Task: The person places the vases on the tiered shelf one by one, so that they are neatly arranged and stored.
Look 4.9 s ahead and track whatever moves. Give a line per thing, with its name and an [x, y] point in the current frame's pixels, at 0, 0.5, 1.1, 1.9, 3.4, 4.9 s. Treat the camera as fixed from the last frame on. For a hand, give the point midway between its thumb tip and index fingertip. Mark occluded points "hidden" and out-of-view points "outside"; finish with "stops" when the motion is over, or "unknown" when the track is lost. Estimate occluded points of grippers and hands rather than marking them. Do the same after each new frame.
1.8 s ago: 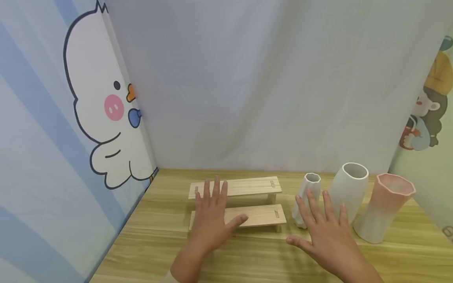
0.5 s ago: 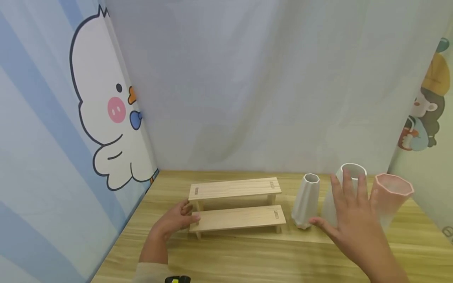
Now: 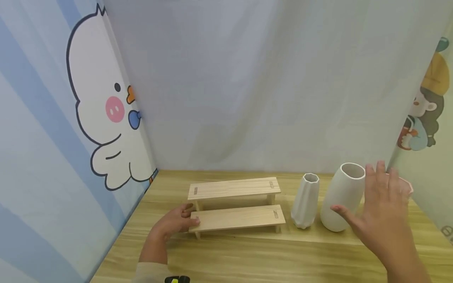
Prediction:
pink and white gradient vase: [403, 188] [403, 188] [403, 188] [403, 188] [380, 208] [380, 208]
right hand: [339, 183] [365, 180] [395, 175] [386, 179] [383, 179] [377, 179]

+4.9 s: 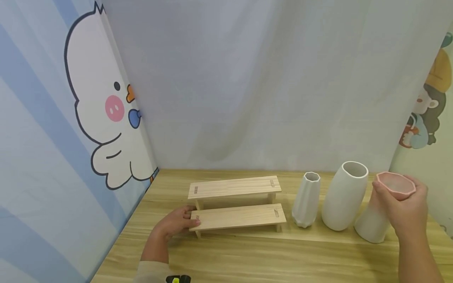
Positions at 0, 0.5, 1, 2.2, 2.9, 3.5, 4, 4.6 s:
pink and white gradient vase: [382, 208] [386, 207] [390, 206] [364, 214] [332, 220] [311, 225] [293, 221] [269, 210]
right hand: [378, 178] [384, 176] [388, 174] [359, 182] [322, 190] [301, 194] [283, 191] [258, 183]

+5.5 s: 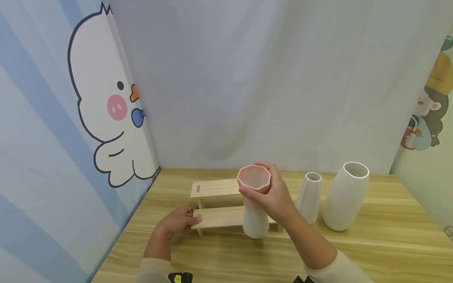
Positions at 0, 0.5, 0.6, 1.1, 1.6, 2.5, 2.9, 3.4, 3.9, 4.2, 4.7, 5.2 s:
pink and white gradient vase: [255, 201] [246, 199] [245, 198] [233, 195] [224, 194] [215, 193] [212, 193] [210, 192] stops
right hand: [244, 175] [236, 172] [233, 171] [222, 168] [214, 167] [204, 167] [201, 166] stops

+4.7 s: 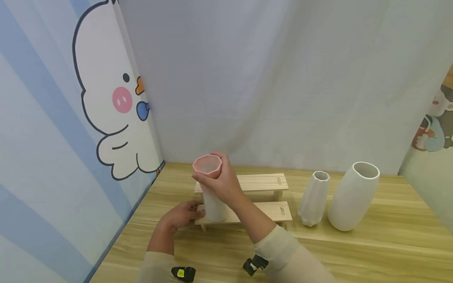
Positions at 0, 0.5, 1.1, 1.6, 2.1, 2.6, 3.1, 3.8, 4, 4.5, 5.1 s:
right hand: [202, 162] [202, 162] [203, 161] [214, 154] [228, 152] [241, 154] [250, 158] [260, 166] [263, 168] [268, 174] [278, 176]

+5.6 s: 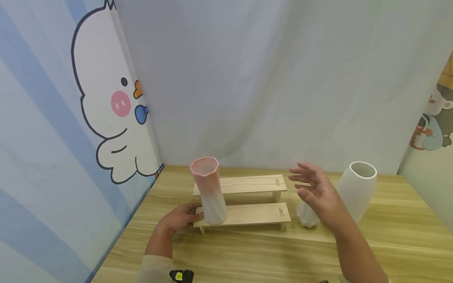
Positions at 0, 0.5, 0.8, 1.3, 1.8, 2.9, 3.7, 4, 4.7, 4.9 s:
right hand: [291, 174] [314, 169] [334, 166] [357, 163] [376, 159] [364, 158] [352, 160] [350, 160] [348, 160] [345, 163]

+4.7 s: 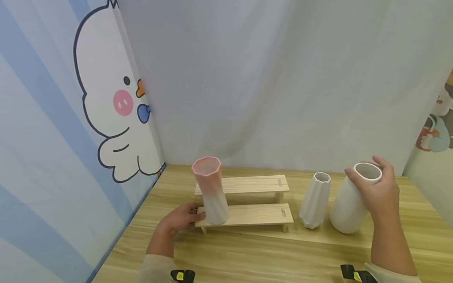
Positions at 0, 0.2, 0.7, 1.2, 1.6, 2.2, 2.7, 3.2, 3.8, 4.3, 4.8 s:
large smooth white vase: [355, 198] [355, 198] [355, 199] [356, 198] [359, 199] [362, 199] [365, 200] [364, 201] [354, 205] [346, 207] [335, 209]
right hand: [352, 161] [349, 164] [348, 165] [349, 166] [352, 166] [356, 166] [359, 165] [356, 166] [343, 169] [334, 171] [323, 172]

